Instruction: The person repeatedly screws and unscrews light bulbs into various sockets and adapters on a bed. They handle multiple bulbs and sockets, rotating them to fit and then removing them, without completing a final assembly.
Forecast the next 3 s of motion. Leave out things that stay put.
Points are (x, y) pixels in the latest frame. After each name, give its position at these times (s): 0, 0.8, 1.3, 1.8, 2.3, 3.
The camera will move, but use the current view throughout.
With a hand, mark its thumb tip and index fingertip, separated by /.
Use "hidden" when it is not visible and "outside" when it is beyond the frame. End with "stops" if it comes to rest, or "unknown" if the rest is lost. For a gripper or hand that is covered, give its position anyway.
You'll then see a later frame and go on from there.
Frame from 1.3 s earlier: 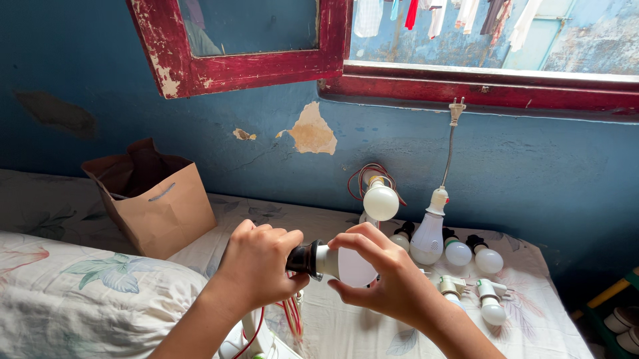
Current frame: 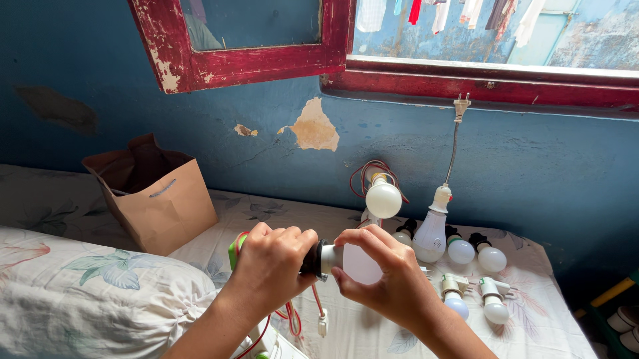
white LED bulb: (356, 263) (357, 259) (342, 253) (345, 234) (344, 208) (342, 198)
white and green lamp stand with black socket and red wire: (255, 299) (259, 290) (297, 261) (317, 234) (337, 203) (337, 207)
left hand: (315, 268)/(306, 252) (314, 270)/(316, 242) (309, 237)/(316, 227) (328, 230)/(335, 192) (320, 210)/(330, 183) (322, 210)/(327, 186)
right hand: (340, 275)/(339, 245) (358, 233)/(345, 242) (343, 245)/(341, 237) (344, 230)/(348, 223) (338, 205)/(351, 200) (337, 192)/(350, 190)

